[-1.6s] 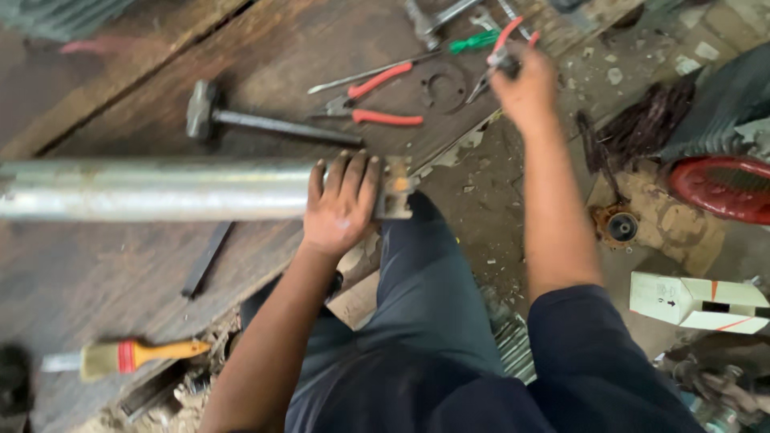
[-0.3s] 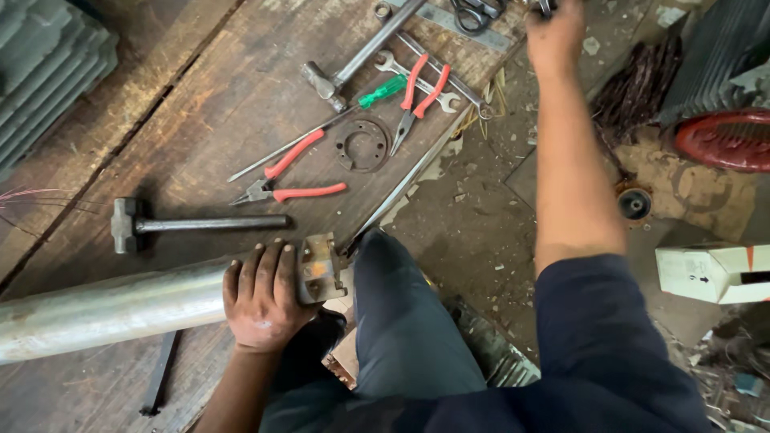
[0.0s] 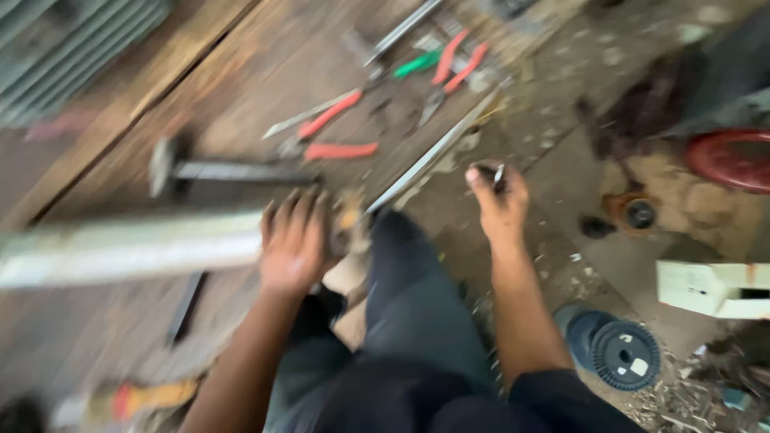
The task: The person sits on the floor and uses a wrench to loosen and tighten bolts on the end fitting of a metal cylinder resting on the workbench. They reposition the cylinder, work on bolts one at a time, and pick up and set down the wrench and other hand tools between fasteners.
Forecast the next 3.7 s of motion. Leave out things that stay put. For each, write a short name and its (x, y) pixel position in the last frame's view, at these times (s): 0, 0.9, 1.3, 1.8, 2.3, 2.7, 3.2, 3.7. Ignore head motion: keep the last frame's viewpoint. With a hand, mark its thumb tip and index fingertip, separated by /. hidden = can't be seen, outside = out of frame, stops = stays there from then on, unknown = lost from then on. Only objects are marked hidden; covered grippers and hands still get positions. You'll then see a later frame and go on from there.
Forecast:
long steel cylinder with end fitting: (150, 247) (176, 245) (159, 258) (173, 285) (229, 263) (226, 263) (192, 274) (152, 309)
small silver open-ended wrench: (497, 177) (377, 233) (376, 245) (405, 270) (368, 324) (365, 321) (421, 278) (410, 293)
flat black metal bar with bent ends: (186, 306) (192, 300) (123, 346) (107, 366) stops
left hand: (342, 240)/(324, 193) (182, 330)/(140, 320) (134, 356)/(106, 346) (330, 286)/(297, 226) (334, 280)/(292, 225) (335, 282)/(293, 226) (326, 286)/(289, 236) (322, 307)/(295, 251)
right hand: (474, 168)/(483, 161) (359, 248)/(380, 206) (358, 255)/(377, 210) (385, 275)/(398, 259) (353, 343)/(348, 274) (349, 339)/(342, 274) (423, 285)/(414, 267) (414, 282)/(428, 252)

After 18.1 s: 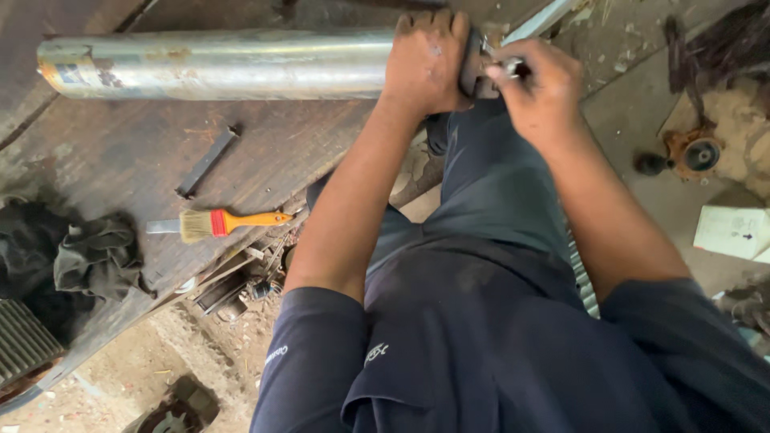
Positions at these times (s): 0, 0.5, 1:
small silver open-ended wrench: (508, 67) (505, 51) (503, 35)

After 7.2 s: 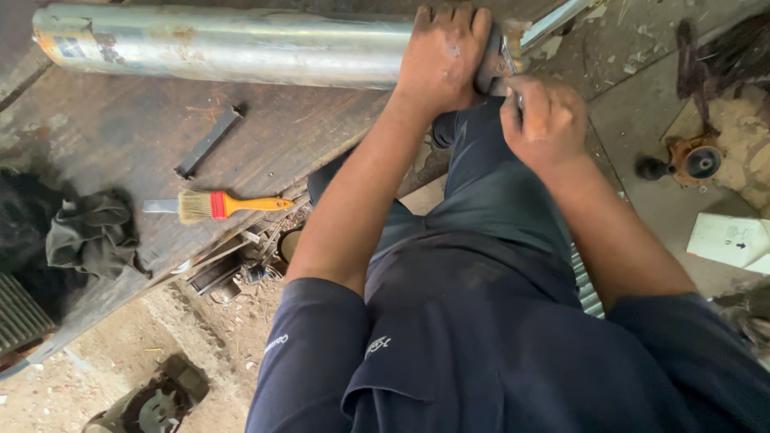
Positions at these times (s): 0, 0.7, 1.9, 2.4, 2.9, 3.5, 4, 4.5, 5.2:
long steel cylinder with end fitting: (274, 47) (286, 45) (276, 46) (280, 45) (289, 41) (287, 36) (286, 36) stops
small silver open-ended wrench: (513, 69) (536, 4) hidden (558, 45) outside outside outside outside outside
left hand: (480, 94)/(477, 25) (479, 94)/(476, 20) (479, 90)/(478, 27) (485, 100)/(477, 19) outside outside outside outside outside
right hand: (507, 92)/(511, 81) outside unknown

